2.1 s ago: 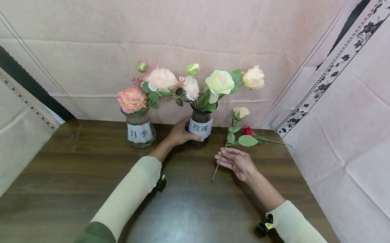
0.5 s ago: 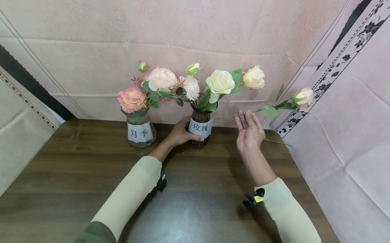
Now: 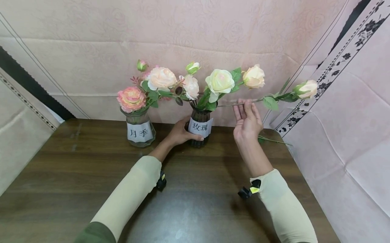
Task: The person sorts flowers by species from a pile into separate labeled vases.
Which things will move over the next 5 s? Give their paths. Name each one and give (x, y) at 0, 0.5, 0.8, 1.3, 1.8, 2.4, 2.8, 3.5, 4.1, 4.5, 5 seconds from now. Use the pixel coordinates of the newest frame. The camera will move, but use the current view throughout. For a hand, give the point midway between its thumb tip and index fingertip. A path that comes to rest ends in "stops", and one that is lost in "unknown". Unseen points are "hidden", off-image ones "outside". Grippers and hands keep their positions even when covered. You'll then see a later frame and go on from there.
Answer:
pale peach rose: (283, 97) (274, 92) (268, 84) (255, 82) (256, 84) (253, 87) stops
red rose: (261, 138) (261, 138) (261, 138) (261, 138) (261, 138) (261, 138) (261, 138) (261, 138) (254, 135) (251, 135) (239, 133)
right hand: (248, 99) (234, 97) (227, 97) (218, 100) (219, 103) (220, 113) (237, 118) (264, 129) (273, 139) (264, 141) (247, 146)

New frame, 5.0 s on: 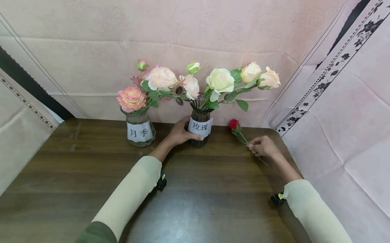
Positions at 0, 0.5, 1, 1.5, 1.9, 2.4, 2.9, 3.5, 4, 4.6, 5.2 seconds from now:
red rose: (240, 133) (236, 137) (247, 126) (262, 116) (266, 115) (272, 108) (269, 104) (261, 101) (250, 103) (241, 99) (233, 98)
right hand: (247, 146) (234, 148) (234, 136) (242, 124) (245, 119) (247, 108) (248, 103) (233, 102) (221, 103) (214, 105) (217, 104)

